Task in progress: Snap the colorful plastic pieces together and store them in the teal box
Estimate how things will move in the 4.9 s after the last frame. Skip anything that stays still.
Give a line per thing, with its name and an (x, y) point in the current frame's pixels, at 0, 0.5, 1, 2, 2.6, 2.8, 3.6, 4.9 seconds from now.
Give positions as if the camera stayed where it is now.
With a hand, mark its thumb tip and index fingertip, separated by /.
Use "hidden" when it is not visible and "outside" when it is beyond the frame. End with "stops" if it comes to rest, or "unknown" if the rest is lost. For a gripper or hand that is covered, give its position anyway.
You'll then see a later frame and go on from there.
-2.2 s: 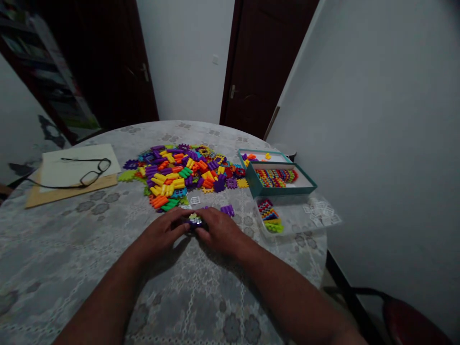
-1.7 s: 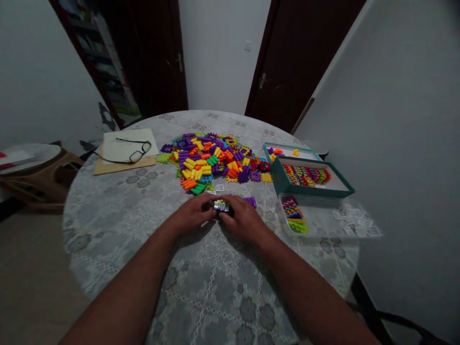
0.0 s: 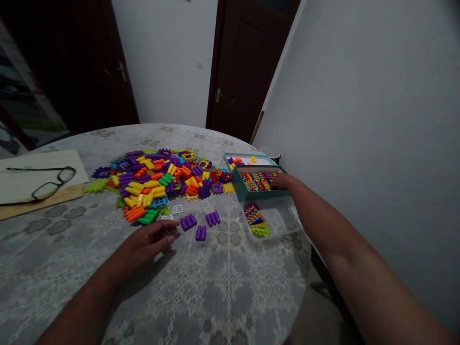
small purple ribbed block: (201, 233) (201, 233) (201, 233) (180, 242) (181, 248) (181, 243) (178, 245) (179, 240)
purple ribbed block: (213, 218) (213, 218) (213, 218) (213, 218) (210, 220) (206, 223) (181, 240) (184, 234)
left hand: (178, 238)/(179, 227) (178, 237)/(179, 227) (179, 239)/(181, 228) (181, 252)/(187, 236) (179, 260)/(188, 243) (180, 253)/(188, 241) (181, 253)/(192, 223) (178, 249)/(189, 229)

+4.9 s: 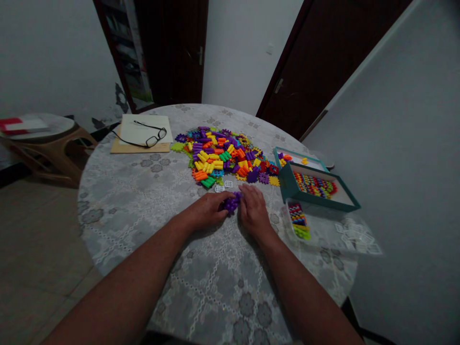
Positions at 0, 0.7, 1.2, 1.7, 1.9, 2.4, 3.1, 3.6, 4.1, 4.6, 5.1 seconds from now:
small purple ribbed block: (229, 206) (228, 204) (228, 205) (229, 205) (229, 207) (302, 159) (292, 159) stops
purple ribbed block: (233, 203) (233, 203) (231, 203) (231, 203) (232, 205) (307, 158) (297, 158) stops
purple ribbed block: (236, 198) (236, 200) (233, 202) (231, 202) (232, 203) (307, 158) (299, 157) hidden hidden hidden hidden
orange ribbed block: (201, 176) (201, 176) (201, 176) (201, 176) (201, 176) (201, 176) (201, 176) (201, 176) (201, 175) (218, 186) (254, 209)
green ribbed block: (208, 182) (208, 182) (208, 182) (208, 182) (208, 182) (208, 182) (208, 182) (208, 182) (208, 182) (224, 193) (232, 202)
left hand: (226, 213)/(237, 201) (228, 207)/(234, 200) (227, 207)/(233, 196) (225, 207)/(232, 192) (227, 207)/(231, 190) (228, 206)/(231, 198) (227, 206)/(229, 200) (220, 190)/(223, 190) (202, 182)/(199, 168) (216, 193)/(215, 182) (211, 185)/(214, 175)
right hand: (243, 202)/(236, 190) (237, 209)/(233, 195) (238, 211)/(231, 198) (228, 214)/(227, 195) (230, 214)/(226, 199) (300, 166)/(300, 155) (305, 156)/(303, 155) (275, 173)/(269, 172) (224, 206)/(220, 197) (231, 198)/(230, 187) (241, 192)/(237, 185)

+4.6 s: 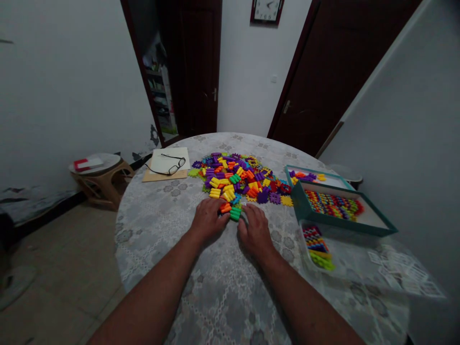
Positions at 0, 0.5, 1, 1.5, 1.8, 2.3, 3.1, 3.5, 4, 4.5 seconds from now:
orange ribbed block: (226, 208) (243, 248) stops
green ribbed block: (235, 214) (243, 223) (252, 233) (252, 233) (252, 233) (253, 236) (256, 235) (260, 231) (256, 229) (253, 232)
left hand: (227, 214)/(227, 203) (222, 206)/(225, 197) (232, 197)/(222, 186) (235, 215)/(235, 205) (234, 220)/(240, 210) (231, 214)/(233, 209) (224, 231)/(229, 219) (225, 224)/(229, 217) (219, 218)/(229, 212) (224, 229)/(235, 217)
right hand: (242, 219)/(241, 207) (251, 213)/(247, 206) (258, 211)/(253, 204) (255, 213)/(249, 208) (254, 215)/(250, 207) (253, 214)/(246, 208) (256, 241)/(251, 230) (261, 233)/(260, 231) (257, 229)/(257, 228) (254, 233)/(255, 233)

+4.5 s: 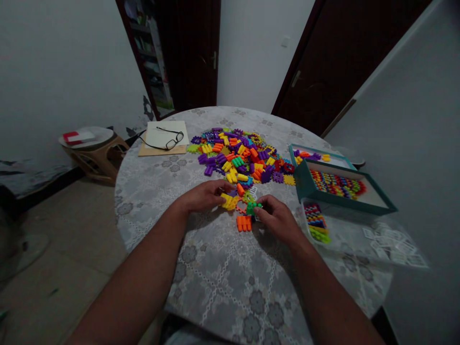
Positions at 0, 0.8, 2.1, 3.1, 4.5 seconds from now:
green ribbed block: (254, 208) (231, 219) hidden hidden (262, 204)
yellow ribbed block: (234, 203) (238, 203) (247, 196) (236, 206) (235, 205)
left hand: (224, 205)/(235, 193) (230, 204)/(231, 201) (234, 204)/(233, 202) (234, 212)/(229, 204) (233, 212)/(233, 206)
right hand: (254, 209)/(255, 209) (235, 223)/(233, 222) (252, 198)/(247, 198) (239, 207)/(238, 210) (246, 227)/(240, 222)

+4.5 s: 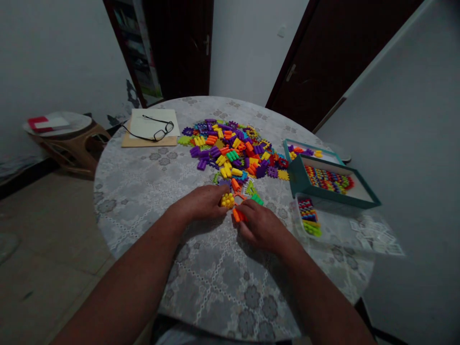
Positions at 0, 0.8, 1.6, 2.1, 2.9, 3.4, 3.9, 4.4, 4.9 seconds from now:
orange ribbed block: (237, 215) (228, 209) (233, 212) (235, 215) (231, 218) (240, 219) (324, 144) hidden hidden
green ribbed block: (257, 200) (257, 200) (257, 204) (242, 203) hidden hidden hidden hidden hidden
yellow ribbed block: (226, 200) (228, 199) (230, 205) (231, 207) (229, 211) (244, 212) (324, 140) (320, 146) (317, 152)
yellow ribbed block: (230, 201) (230, 198) (236, 206) (236, 210) (242, 213) (247, 216) hidden hidden hidden
left hand: (228, 208)/(228, 202) (228, 217)/(226, 204) (229, 217)/(230, 205) (231, 220)/(233, 208) (226, 223)/(243, 196) (235, 207)/(238, 196) (229, 199)/(232, 196) (228, 195)/(231, 193) (225, 185)/(228, 180)
right hand: (241, 223)/(235, 218) (232, 213)/(227, 208) (260, 208)/(261, 205) (246, 210)/(243, 209) (228, 224)/(225, 205) (238, 226)/(237, 208) (315, 146)/(321, 144) unknown

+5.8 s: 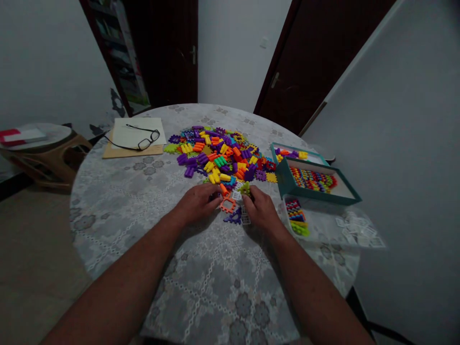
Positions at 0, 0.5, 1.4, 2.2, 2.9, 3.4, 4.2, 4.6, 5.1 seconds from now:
lime green triangle tile: (245, 189) (246, 189) (297, 206) hidden hidden hidden hidden hidden hidden
purple triangle tile: (234, 218) (234, 218) (234, 218) (253, 203) (294, 208) stops
orange square frame tile: (228, 205) (228, 205) (228, 205) (228, 205) (228, 205) (226, 203) (221, 209) (221, 205) (211, 198)
purple square tile: (212, 190) (212, 190) (212, 190) (212, 190) (213, 193) (213, 193) (220, 203) (220, 202) (209, 195)
left hand: (221, 199)/(224, 196) (224, 210)/(224, 209) (223, 212)/(220, 216) (232, 206)/(230, 207) (208, 192)/(209, 185) (213, 200)/(210, 190) (217, 210)/(220, 214) (219, 209)/(218, 215) (204, 201)/(209, 201)
right hand: (244, 196)/(244, 195) (246, 194)/(245, 181) (300, 205)/(294, 199) (265, 200)/(258, 199) (297, 196)/(292, 194) (230, 214)/(226, 207) (227, 208)/(225, 210) (228, 207)/(224, 202) (230, 209)/(220, 200)

